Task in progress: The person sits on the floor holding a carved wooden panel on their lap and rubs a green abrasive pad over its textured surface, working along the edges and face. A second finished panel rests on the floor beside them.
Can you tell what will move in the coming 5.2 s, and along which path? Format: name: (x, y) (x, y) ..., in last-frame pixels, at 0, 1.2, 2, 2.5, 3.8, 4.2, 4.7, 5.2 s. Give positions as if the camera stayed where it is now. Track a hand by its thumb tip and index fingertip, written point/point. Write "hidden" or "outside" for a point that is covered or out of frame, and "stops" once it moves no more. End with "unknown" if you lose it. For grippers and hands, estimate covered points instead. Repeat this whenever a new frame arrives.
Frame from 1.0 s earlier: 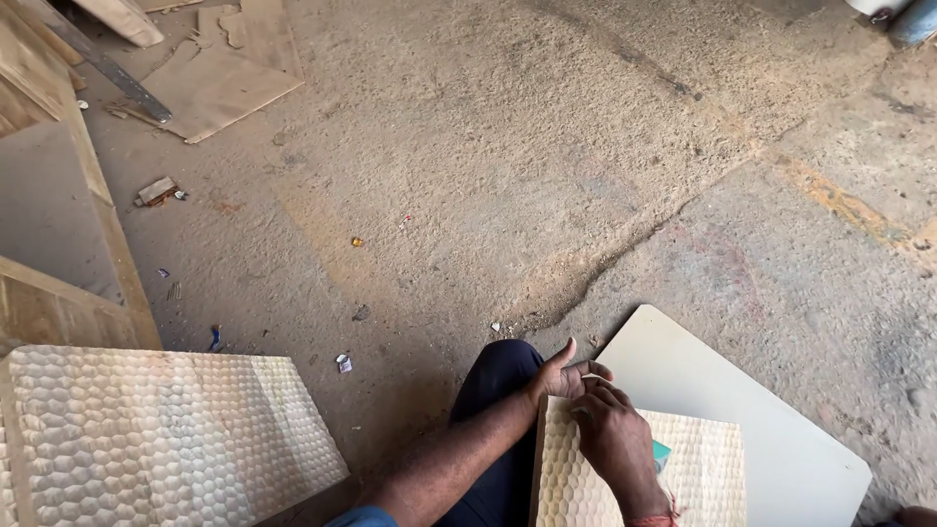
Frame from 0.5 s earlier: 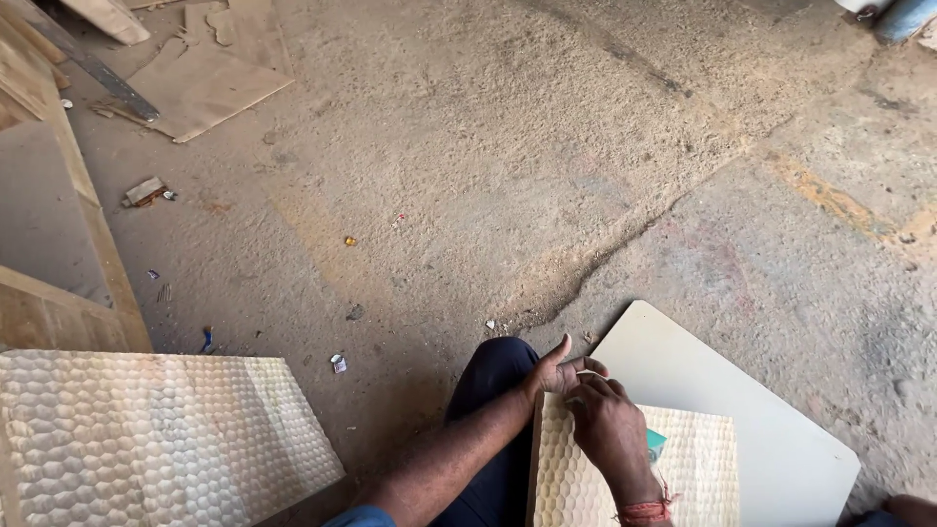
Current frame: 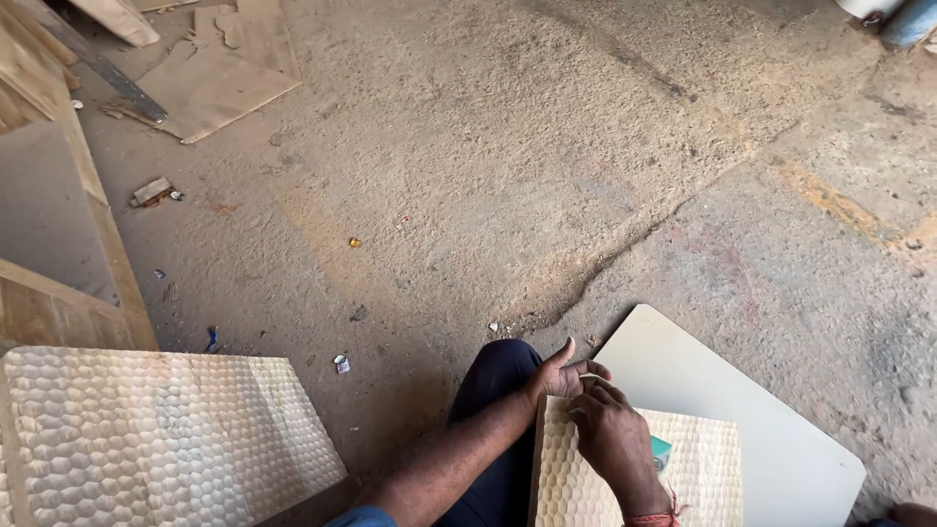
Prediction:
carved honeycomb wooden panel: (641, 476) (643, 481) (641, 486) (637, 490) (661, 480) (659, 474) (659, 500) (654, 491)
left hand: (569, 339)/(610, 376) (572, 341)/(611, 378) (569, 337)/(609, 372) (567, 342)/(608, 380) (583, 330)/(626, 366) (581, 328)/(623, 366) (576, 337)/(617, 374) (573, 338)/(615, 378)
right hand: (574, 415)/(573, 411) (574, 414)/(574, 413) (578, 410)/(572, 405) (580, 413)/(573, 413) (599, 408)/(598, 401) (598, 400)/(596, 395) (593, 407)/(591, 406) (588, 418)/(587, 414)

